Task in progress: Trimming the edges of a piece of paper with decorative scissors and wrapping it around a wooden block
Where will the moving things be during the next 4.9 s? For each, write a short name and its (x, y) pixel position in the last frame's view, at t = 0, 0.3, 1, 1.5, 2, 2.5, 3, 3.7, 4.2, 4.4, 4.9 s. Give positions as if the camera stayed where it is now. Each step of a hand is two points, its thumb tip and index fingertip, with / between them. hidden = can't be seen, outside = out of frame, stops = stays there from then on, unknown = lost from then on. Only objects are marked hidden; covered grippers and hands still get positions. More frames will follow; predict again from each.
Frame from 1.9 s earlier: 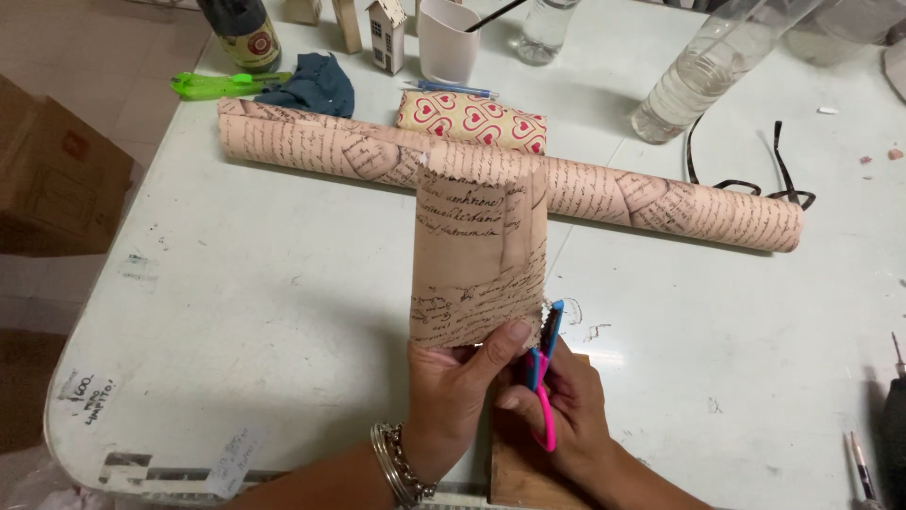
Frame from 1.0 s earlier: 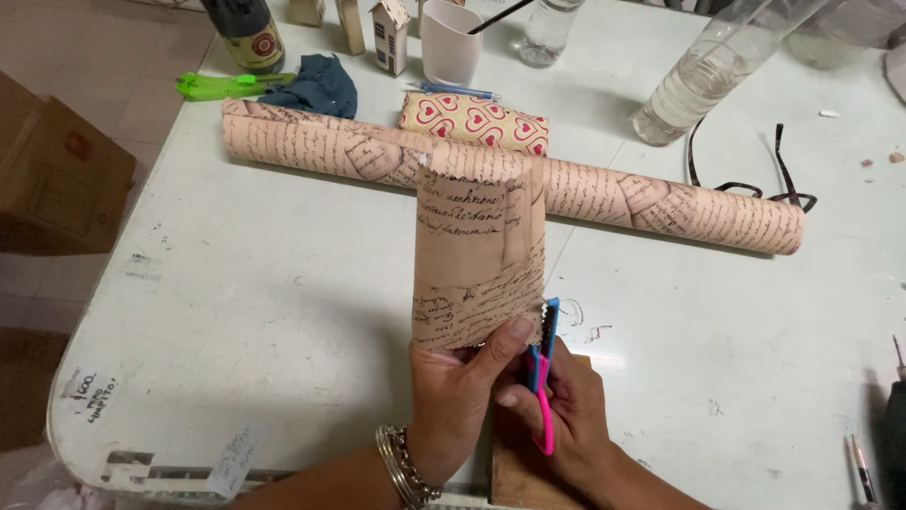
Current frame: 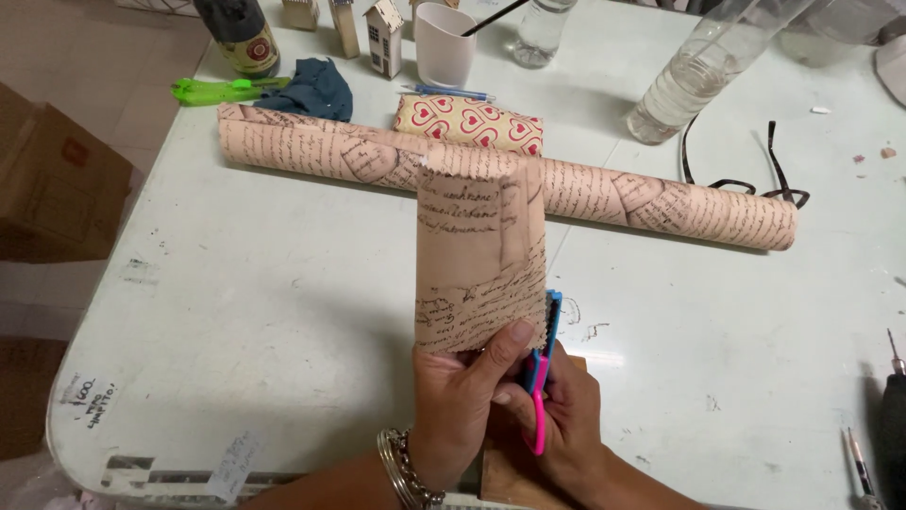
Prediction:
script-printed piece of paper: (480, 261) (474, 246) (587, 391) (552, 449) (543, 428) (557, 463) (551, 489) (554, 481) (550, 454) stops
pink and blue decorative scissors: (542, 366) (666, 289) (739, 331) (728, 336) stops
wooden block: (515, 450) (515, 450) (515, 450) (515, 450) (515, 450) (574, 445) (554, 475) (561, 470) (557, 440) (554, 434) (551, 435)
left hand: (524, 327)/(513, 298) (514, 323)/(496, 281) (548, 373)/(553, 329) (557, 410)/(567, 381) (528, 394)/(515, 348) (539, 449)/(515, 381) (526, 456)/(521, 407) (518, 444)/(503, 380) (535, 496)/(542, 433) (531, 495)/(537, 425) (515, 495)/(531, 414)
right hand: (500, 388)/(500, 369) (599, 309)/(679, 289) (746, 355)/(749, 347) (595, 424)/(573, 349) (567, 384)/(584, 375) (595, 424)/(616, 416) (592, 432)/(623, 446) (589, 422)/(602, 388) (593, 410)/(592, 401) (565, 487)/(585, 385) (567, 492)/(563, 426)

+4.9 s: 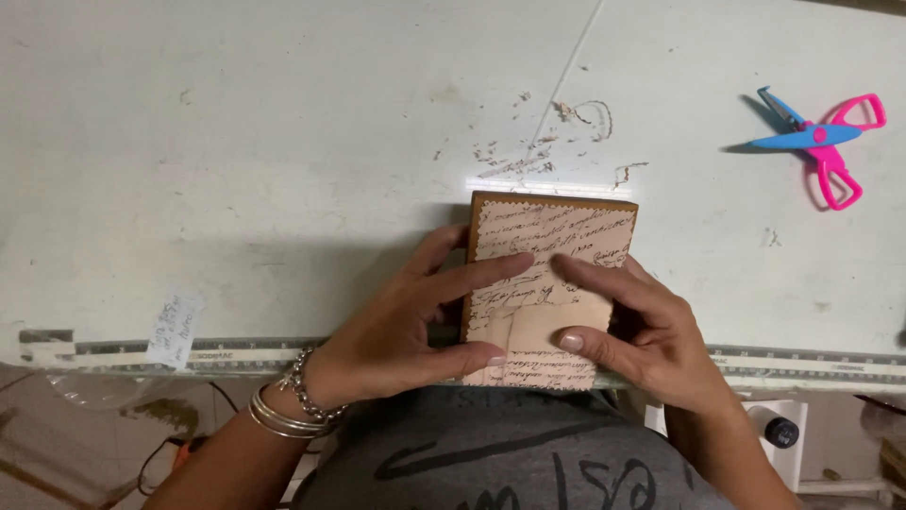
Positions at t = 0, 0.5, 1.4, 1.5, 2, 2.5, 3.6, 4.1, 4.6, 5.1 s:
script-printed piece of paper: (542, 295) (547, 292) (544, 295) (545, 295) (543, 286) (542, 287) (536, 281) (535, 277) (541, 274) (633, 184)
wooden block: (544, 288) (546, 286) (544, 288) (544, 287) (542, 279) (540, 279) (531, 277) (541, 282) (607, 358) (607, 358)
left hand: (495, 352)/(520, 256) (498, 345)/(522, 259) (496, 350)/(525, 253) (495, 348)/(522, 251) (493, 340)/(514, 241) (494, 338)/(517, 244) (492, 328)/(504, 221) (492, 330)/(500, 218) (492, 331)/(496, 217) (603, 323)/(641, 139)
right hand: (562, 342)/(564, 268) (565, 344)/(575, 260) (560, 357)/(566, 271) (563, 356)/(568, 268) (565, 346)/(570, 260) (561, 346)/(568, 261) (560, 330)/(562, 243) (572, 313)/(608, 200) (578, 301)/(589, 231) (671, 248)/(661, 144)

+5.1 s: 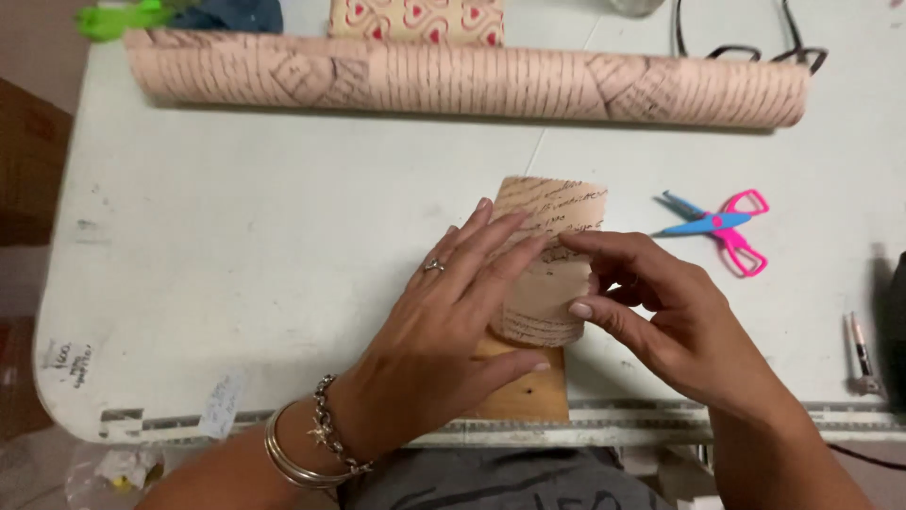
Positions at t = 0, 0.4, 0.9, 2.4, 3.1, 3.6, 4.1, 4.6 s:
script-printed piece of paper: (549, 264) (585, 225) (585, 223) (554, 178) (581, 202) (580, 209) (548, 207) (526, 197)
left hand: (548, 363)/(541, 237) (570, 366)/(614, 154) (596, 278)/(602, 157) (576, 159)/(572, 167) (597, 192)/(520, 246) (608, 201)/(532, 71) (579, 173)/(536, 104) (549, 155)/(476, 79)
right hand: (584, 304)/(565, 238) (653, 284)/(640, 173) (648, 245)/(606, 156) (622, 186)/(643, 177) (650, 181)/(674, 175) (643, 186)/(671, 197) (587, 223)/(612, 186) (557, 249)/(571, 276)

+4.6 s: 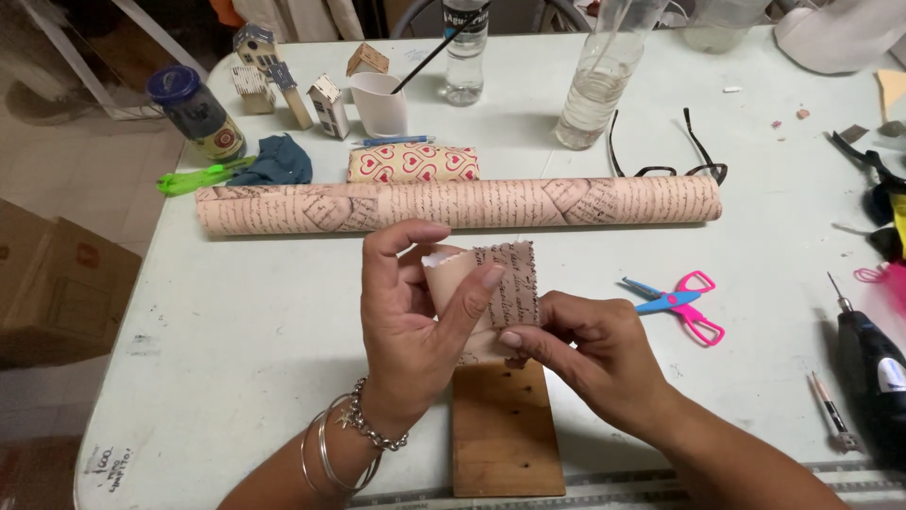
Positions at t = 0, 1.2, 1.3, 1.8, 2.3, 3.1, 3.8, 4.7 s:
script-printed piece of paper: (483, 302) (495, 276) (486, 273) (470, 268) (447, 260) (399, 248) (412, 234) (419, 249)
pink and blue decorative scissors: (671, 300) (671, 300) (671, 300) (670, 318) (676, 319) (532, 257) (464, 320) (544, 343)
left hand: (491, 276)/(440, 234) (528, 304)/(524, 243) (514, 301)/(512, 233) (499, 307)/(497, 229) (476, 303)/(474, 218) (440, 292)/(428, 208) (460, 273)/(439, 187) (457, 288)/(445, 212)
right hand: (512, 337)/(528, 357) (547, 307)/(527, 334) (570, 306)/(547, 300) (672, 334)/(669, 302) (702, 346)/(701, 338) (562, 321)/(542, 234) (522, 351)/(490, 266) (519, 357)/(554, 313)

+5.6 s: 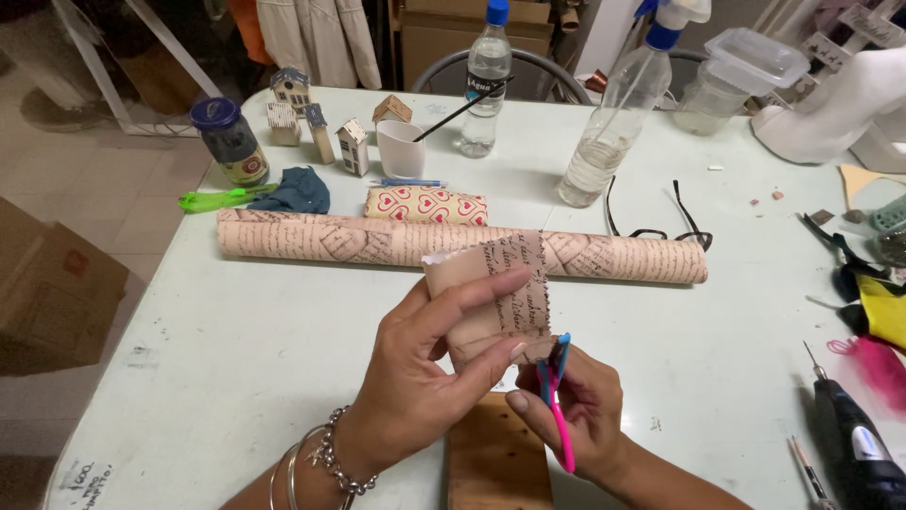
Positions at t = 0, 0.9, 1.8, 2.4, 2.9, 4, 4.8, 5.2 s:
script-printed piece of paper: (488, 303) (487, 307) (487, 311) (504, 321) (508, 328) (517, 335) (461, 296) (485, 308)
pink and blue decorative scissors: (552, 388) (549, 384) (546, 392) (557, 386) (610, 341) (621, 360) (543, 396) (551, 387)
left hand: (521, 342)/(520, 275) (519, 348)/(519, 278) (518, 334)/(519, 283) (536, 348)/(538, 295) (535, 350)/(541, 299) (541, 358)/(550, 310) (498, 320)/(493, 264) (517, 328)/(514, 281)
right hand: (512, 394)/(513, 355) (506, 392)/(514, 362) (507, 396)/(505, 377) (524, 395)/(523, 389) (562, 362)/(577, 349) (568, 378)/(598, 363) (510, 412)/(511, 402) (518, 396)/(507, 379)

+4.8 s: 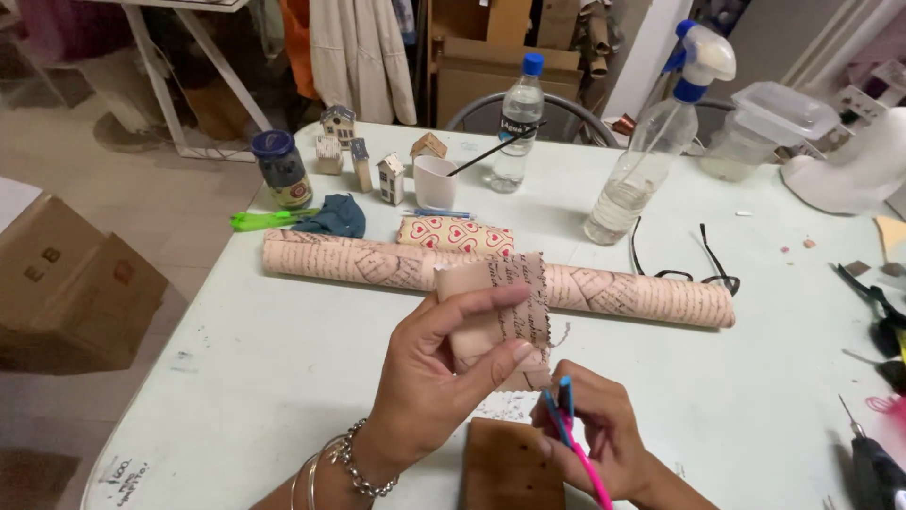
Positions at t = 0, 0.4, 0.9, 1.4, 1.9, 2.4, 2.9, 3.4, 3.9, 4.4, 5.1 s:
script-printed piece of paper: (493, 322) (514, 334) (524, 342) (527, 344) (531, 350) (534, 353) (534, 355) stops
pink and blue decorative scissors: (565, 425) (573, 416) (577, 406) (577, 405) (576, 408) (579, 413) (575, 416) (573, 418) (575, 424) stops
left hand: (526, 346)/(523, 293) (543, 355)/(542, 311) (553, 367)/(553, 319) (553, 365)/(557, 318) (557, 369)/(562, 321) (562, 372)/(567, 323) (559, 375)/(567, 325) (559, 378)/(568, 328) (561, 380)/(570, 329) stops
right hand: (533, 437)/(533, 429) (541, 423)/(530, 405) (541, 412)/(537, 408) (543, 414)/(541, 411) (548, 411)/(555, 421) (546, 405)/(562, 427) (552, 419)/(565, 430) (551, 423)/(564, 436) (549, 418)/(562, 434) (554, 426)/(558, 431) (554, 426)/(564, 434)

